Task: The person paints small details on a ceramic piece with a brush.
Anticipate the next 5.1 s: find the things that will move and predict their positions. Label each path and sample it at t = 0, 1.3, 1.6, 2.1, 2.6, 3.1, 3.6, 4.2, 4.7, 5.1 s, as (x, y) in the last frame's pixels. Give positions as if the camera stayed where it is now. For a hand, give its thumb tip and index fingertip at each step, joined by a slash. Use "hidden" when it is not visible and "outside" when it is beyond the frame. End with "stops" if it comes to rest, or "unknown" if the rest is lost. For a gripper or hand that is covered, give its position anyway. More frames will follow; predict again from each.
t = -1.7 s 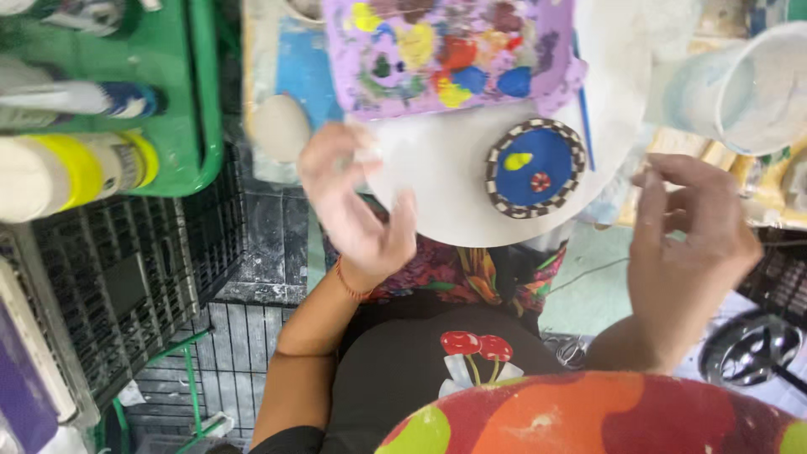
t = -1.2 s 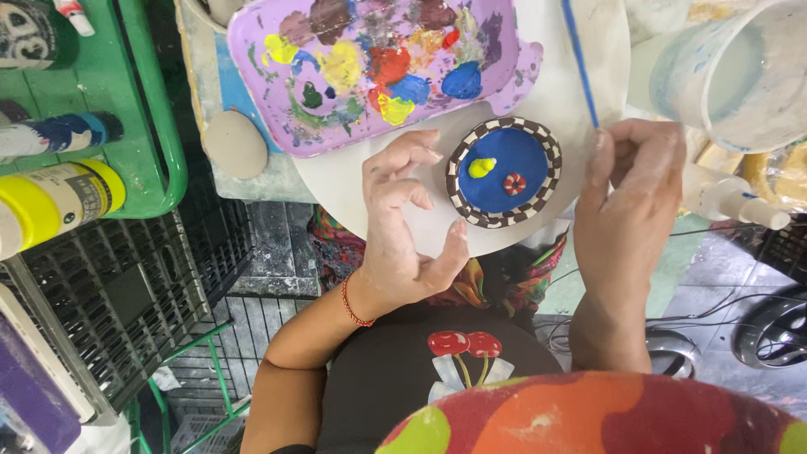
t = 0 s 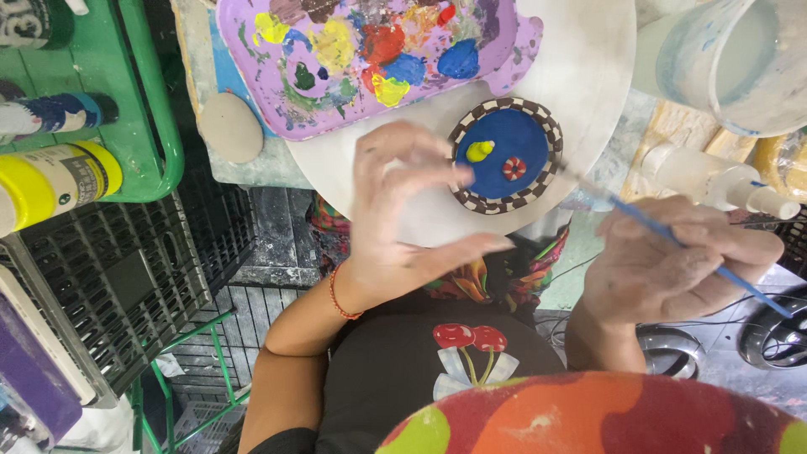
blue ceramic dish with checkered rim: (504, 155) (558, 187) (556, 192) (554, 194) (551, 199) (538, 195) (488, 199) (531, 200) (557, 200) (558, 199)
blue-handled paintbrush: (681, 242) (721, 118) (718, 127) (709, 134) (707, 145) (737, 257) (748, 198) (681, 199) (730, 186) (727, 183)
left hand: (489, 237)/(455, 174) (563, 242)/(533, 186) (554, 236)/(538, 189) (549, 242)/(531, 197) (542, 247)/(533, 194) (537, 238)/(516, 189) (496, 238)/(462, 206) (529, 244)/(513, 198) (547, 245)/(531, 212) (549, 245)/(534, 209)
right hand: (697, 249)/(699, 227) (718, 120)/(724, 123) (704, 124)/(715, 127) (698, 133)/(707, 134) (699, 144)/(706, 149) (778, 295)/(737, 277) (745, 196)/(742, 202) (670, 190)/(682, 195) (702, 170)/(709, 179) (704, 168)/(712, 177)

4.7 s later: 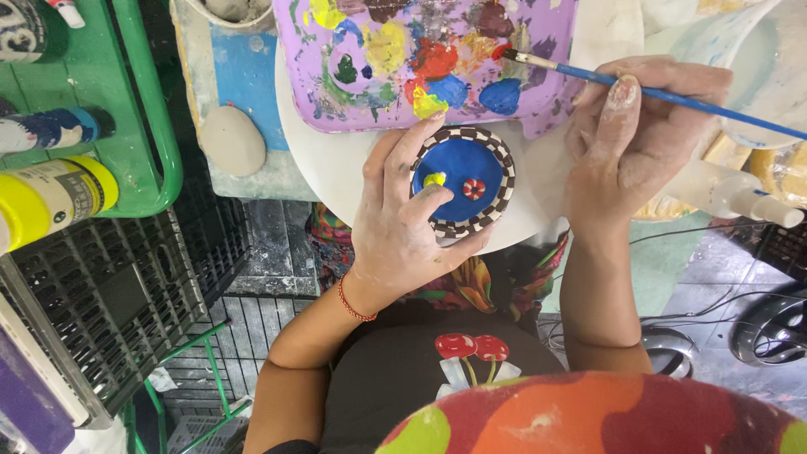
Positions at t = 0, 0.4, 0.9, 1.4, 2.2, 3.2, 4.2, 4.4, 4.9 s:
blue-handled paintbrush: (656, 93) (653, 90) (651, 93) (648, 92) (642, 96) (638, 88) (637, 102) (637, 100) (638, 112)
right hand: (623, 81)/(639, 87) (626, 77)/(642, 83) (626, 77)/(643, 83) (622, 81)/(642, 88) (613, 83)/(629, 89) (619, 79)/(635, 85) (609, 89)/(626, 88) (613, 90)/(632, 86) (609, 96)/(635, 86)

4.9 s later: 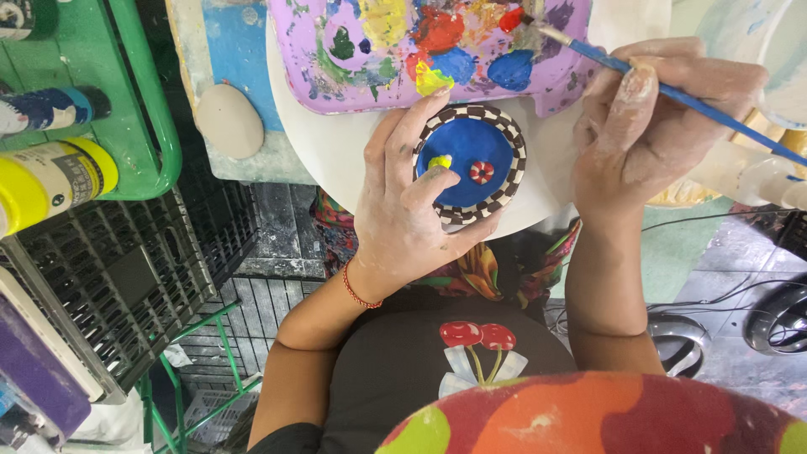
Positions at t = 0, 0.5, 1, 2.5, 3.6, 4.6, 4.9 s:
blue-handled paintbrush: (666, 91) (662, 94) (659, 95) (660, 101) (654, 108) (655, 103) (655, 94)
right hand: (633, 72)/(663, 61) (628, 77)/(650, 73) (627, 79)/(653, 71) (622, 78)/(653, 71) (615, 82)/(644, 72) (623, 82)/(650, 75) (623, 75)/(650, 75)

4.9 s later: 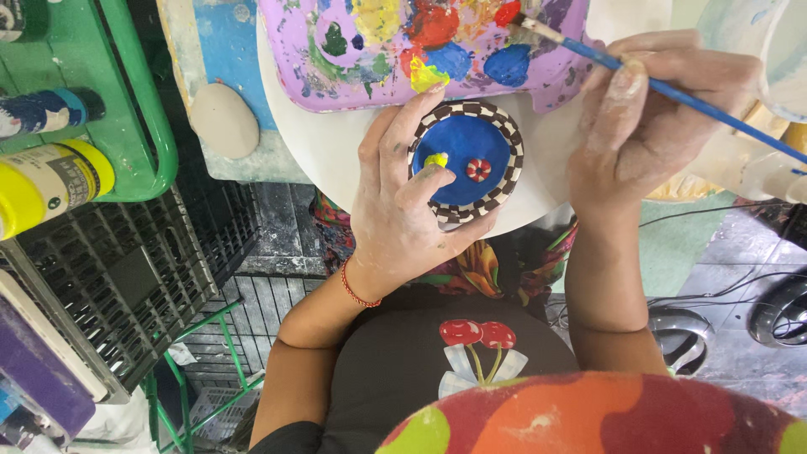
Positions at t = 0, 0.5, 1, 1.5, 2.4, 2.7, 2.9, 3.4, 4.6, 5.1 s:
blue-handled paintbrush: (659, 87) (662, 89) (661, 95) (660, 99) (660, 104) (657, 107) (656, 94) (657, 88) (660, 104) (662, 105)

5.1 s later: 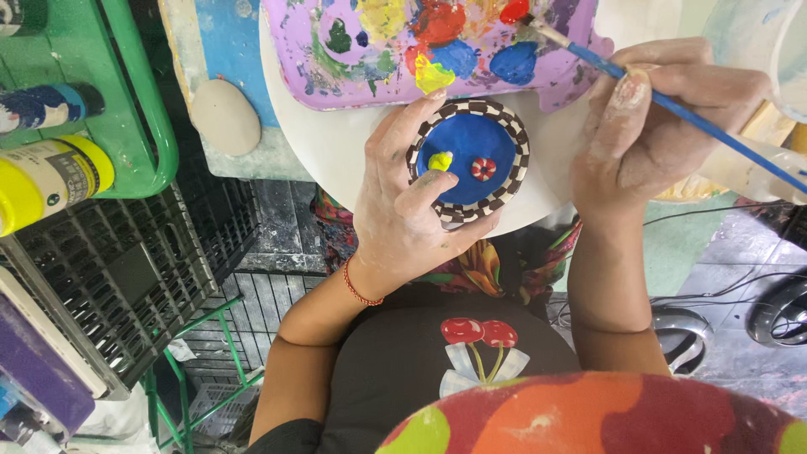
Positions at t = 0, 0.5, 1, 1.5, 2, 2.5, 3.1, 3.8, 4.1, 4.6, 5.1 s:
blue-handled paintbrush: (666, 103) (660, 108) (658, 106) (652, 110) (651, 112) (658, 86) (639, 179) (622, 179) (618, 172) stops
left hand: (499, 206)/(450, 166) (497, 205)/(448, 168) (496, 206)/(446, 168) (496, 206)/(447, 172) (496, 207)/(448, 173) (492, 214)/(445, 179) (492, 216)/(433, 177) (485, 201)/(418, 221) (483, 206)/(415, 208) (487, 213)/(414, 197) (489, 213)/(422, 197)
right hand: (632, 75)/(667, 72) (617, 79)/(649, 75) (616, 75)/(652, 72) (609, 86)/(645, 69) (610, 95)/(644, 72) (657, 90)/(681, 71) (645, 182)/(632, 167) (591, 183)/(601, 164) (590, 175)/(599, 157) (588, 174)/(595, 159) (594, 173)/(604, 150)

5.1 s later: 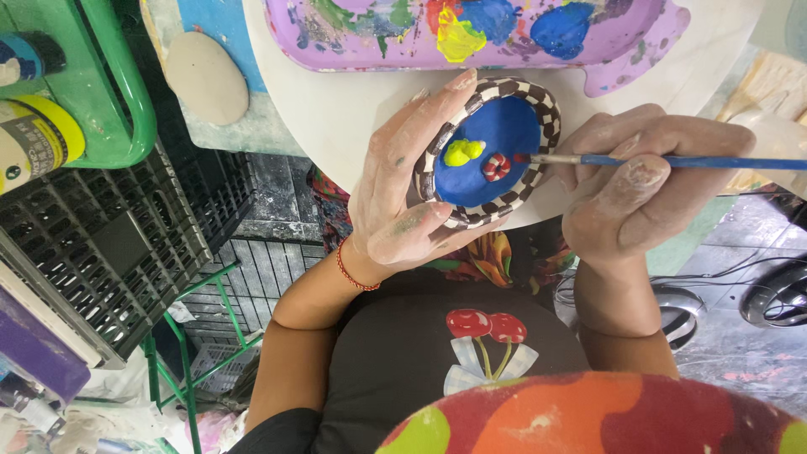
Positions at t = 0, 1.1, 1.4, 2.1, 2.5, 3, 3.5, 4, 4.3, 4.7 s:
blue ceramic dish with checkered rim: (488, 151) (480, 154) (472, 151) (476, 154) (479, 155) (479, 157) (479, 158) (463, 149) (471, 153) (462, 171)
blue-handled paintbrush: (664, 161) (672, 186) (663, 166) (640, 245) (645, 243) (649, 248) (637, 256) (659, 228) (589, 285) (552, 277)
left hand: (514, 203)/(451, 192) (514, 206)/(435, 205) (503, 187)/(444, 137) (467, 210)/(444, 114) (457, 220)/(438, 125) (458, 225)/(442, 127) (451, 234)/(445, 118) (500, 196)/(421, 221) (442, 245)/(424, 125) (496, 195)/(390, 198)
right hand: (645, 165)/(651, 135) (682, 184)/(783, 130) (661, 175)/(761, 131) (593, 209)/(681, 187) (595, 201)/(730, 212) (606, 200)/(726, 188) (590, 214)/(688, 204) (648, 224)/(660, 188) (562, 244)/(595, 237) (503, 248)/(565, 267)

